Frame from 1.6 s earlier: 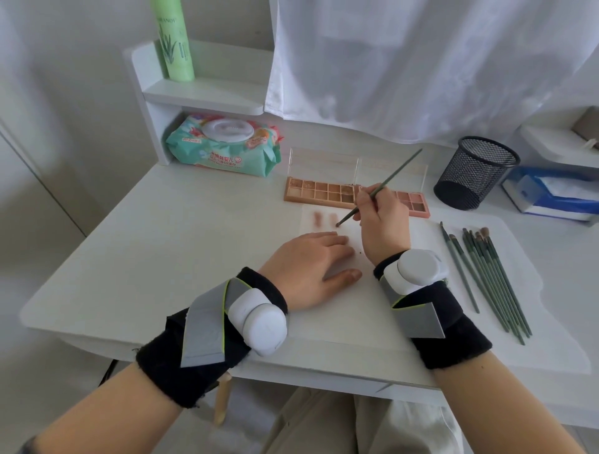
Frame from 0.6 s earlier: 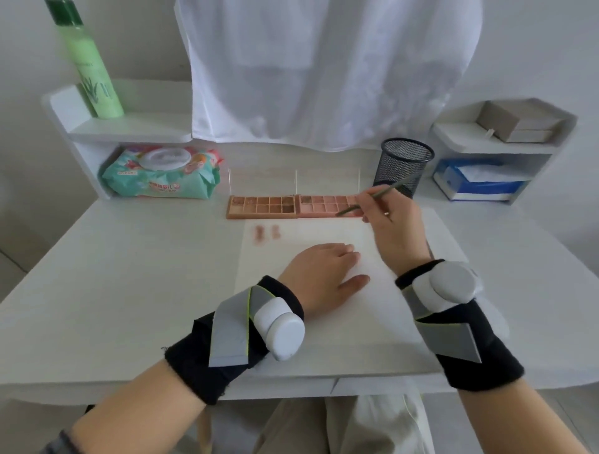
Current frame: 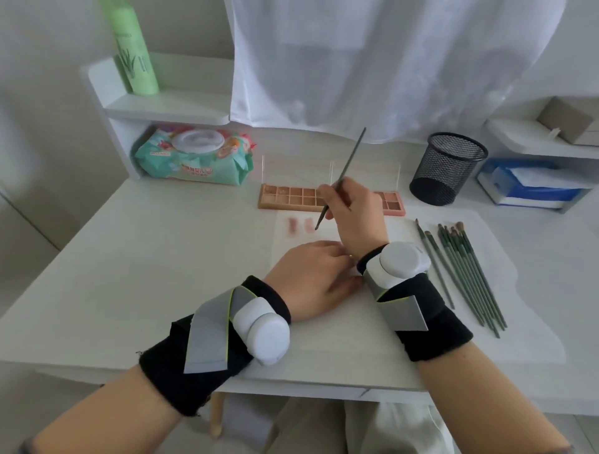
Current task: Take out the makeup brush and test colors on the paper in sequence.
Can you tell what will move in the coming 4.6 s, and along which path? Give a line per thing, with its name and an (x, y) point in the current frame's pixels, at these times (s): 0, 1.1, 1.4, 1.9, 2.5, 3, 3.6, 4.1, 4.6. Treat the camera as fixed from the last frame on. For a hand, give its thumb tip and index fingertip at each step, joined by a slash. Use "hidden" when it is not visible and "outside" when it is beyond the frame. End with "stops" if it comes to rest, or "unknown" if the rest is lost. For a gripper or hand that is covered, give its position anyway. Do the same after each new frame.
green-handled makeup brush: (341, 179) (337, 181) (337, 183) (335, 185) (394, 205) (442, 258) (447, 270) (452, 276) (452, 276)
left hand: (364, 272)/(354, 271) (359, 277)/(350, 273) (358, 276)/(349, 274) (358, 275)/(349, 272) (369, 274)/(353, 267) (430, 267)/(412, 257) (441, 266)/(430, 244) (450, 267)/(441, 244) (450, 266)/(444, 246)
right hand: (323, 182)/(327, 200) (319, 185)/(325, 202) (319, 186)/(321, 199) (320, 188)/(320, 200) (372, 193)/(365, 187) (454, 242)/(428, 227) (455, 252)/(432, 241) (457, 255)/(457, 256) (460, 252)/(467, 254)

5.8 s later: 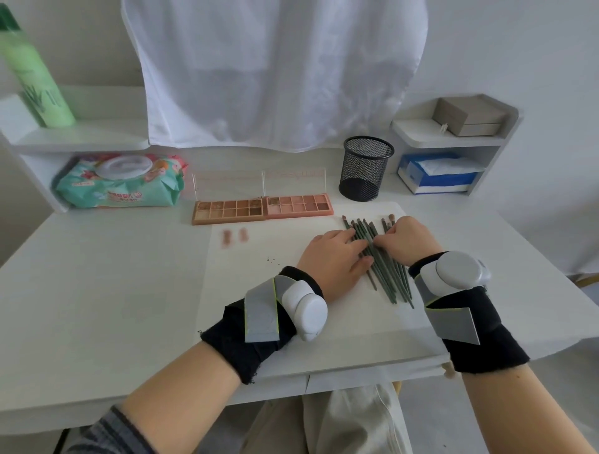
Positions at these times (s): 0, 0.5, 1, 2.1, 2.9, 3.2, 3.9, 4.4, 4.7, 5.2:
green-handled makeup brush: (396, 255) (377, 226) (333, 175) (321, 180) (329, 180) (326, 179) (326, 181) (330, 177) (326, 179) (323, 181)
left hand: (368, 254)/(363, 240) (332, 236)/(326, 224) (306, 234)/(297, 215) (315, 245)/(298, 219) stops
right hand: (373, 237)/(383, 245) (360, 191)/(352, 186) (308, 179)/(305, 183) (304, 185)/(301, 190) (312, 186)/(310, 186) (308, 185)/(305, 188) (311, 184)/(308, 186) (312, 183)/(311, 186) (311, 184)/(308, 187) (308, 186)/(305, 189)

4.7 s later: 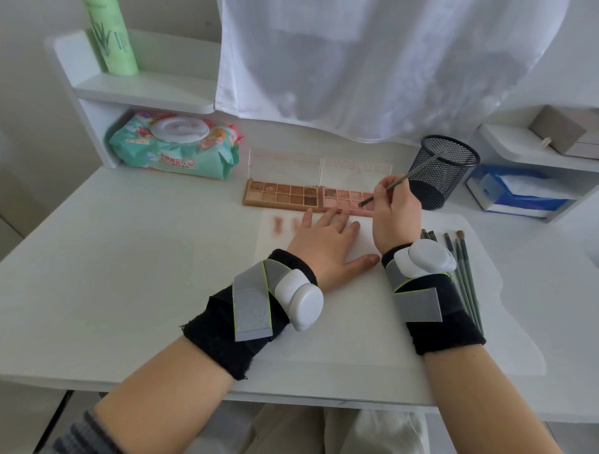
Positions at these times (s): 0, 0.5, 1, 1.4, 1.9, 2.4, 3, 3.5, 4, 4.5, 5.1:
green-handled makeup brush: (401, 180) (397, 182) (403, 179) (399, 178) (408, 178) (369, 182) (349, 192) stops
left hand: (374, 253)/(356, 220) (375, 253)/(356, 220) (374, 252)/(356, 220) (374, 252)/(356, 219) (374, 251)/(356, 219) (360, 278)/(351, 248) (356, 281)/(349, 266) stops
right hand: (381, 183)/(376, 185) (378, 184)/(374, 187) (380, 183)/(378, 186) (375, 181)/(374, 187) (384, 178)/(382, 182) (337, 186)/(340, 195) (325, 195)/(324, 202) (321, 198)/(320, 207) stops

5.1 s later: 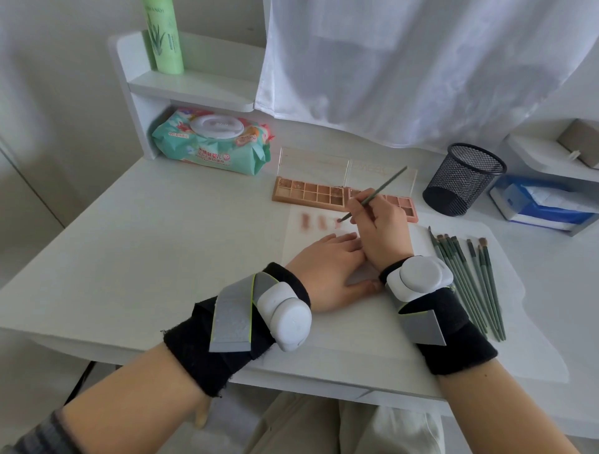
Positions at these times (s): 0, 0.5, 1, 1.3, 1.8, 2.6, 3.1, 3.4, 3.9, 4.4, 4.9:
right hand: (351, 199)/(348, 208) (357, 199)/(357, 200) (361, 204)/(360, 203) (357, 201)/(356, 201) (358, 205)/(358, 207) (358, 207)/(360, 210) (352, 205)/(349, 208) (359, 209)/(356, 212) (358, 203)/(357, 208) (358, 208)/(357, 214) (362, 205)/(360, 209)

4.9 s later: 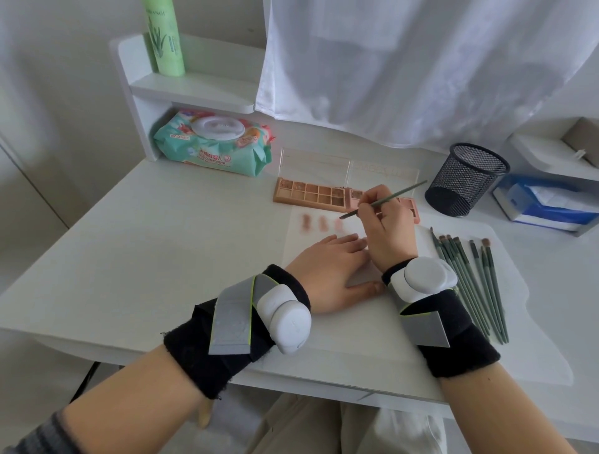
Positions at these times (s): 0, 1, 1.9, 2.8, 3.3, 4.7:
green-handled makeup brush: (384, 199) (380, 201) (375, 204) (384, 202) (430, 193) (424, 195)
left hand: (385, 280)/(378, 260) (385, 279)/(378, 263) (384, 280)/(374, 265) (386, 281)/(375, 262) (381, 280)/(373, 248) (409, 274)/(402, 243)
right hand: (362, 206)/(360, 210) (360, 207)/(358, 211) (355, 210)/(352, 215) (362, 209)/(357, 216) (402, 185)/(396, 187) (399, 189)/(397, 195)

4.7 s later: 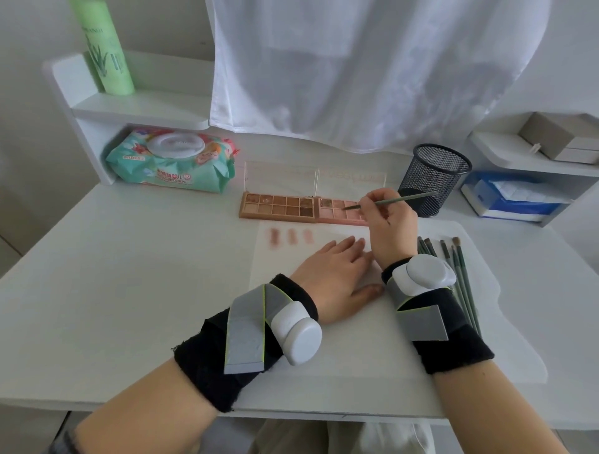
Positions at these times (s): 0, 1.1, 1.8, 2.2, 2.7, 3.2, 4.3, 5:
green-handled makeup brush: (389, 200) (387, 200) (387, 201) (384, 202) (379, 212) (368, 214) (376, 213) (369, 216)
left hand: (381, 282)/(373, 250) (382, 284)/(377, 247) (383, 283)/(378, 247) (383, 284)/(378, 247) (384, 290)/(375, 261) (378, 288)/(375, 266) (384, 292)/(378, 267) (309, 266)/(304, 233)
right hand: (365, 196)/(363, 202) (375, 193)/(369, 202) (375, 193)/(369, 203) (372, 194)/(365, 204) (359, 205)/(357, 212) (346, 207)/(344, 216) (355, 204)/(351, 216) (349, 205)/(344, 220)

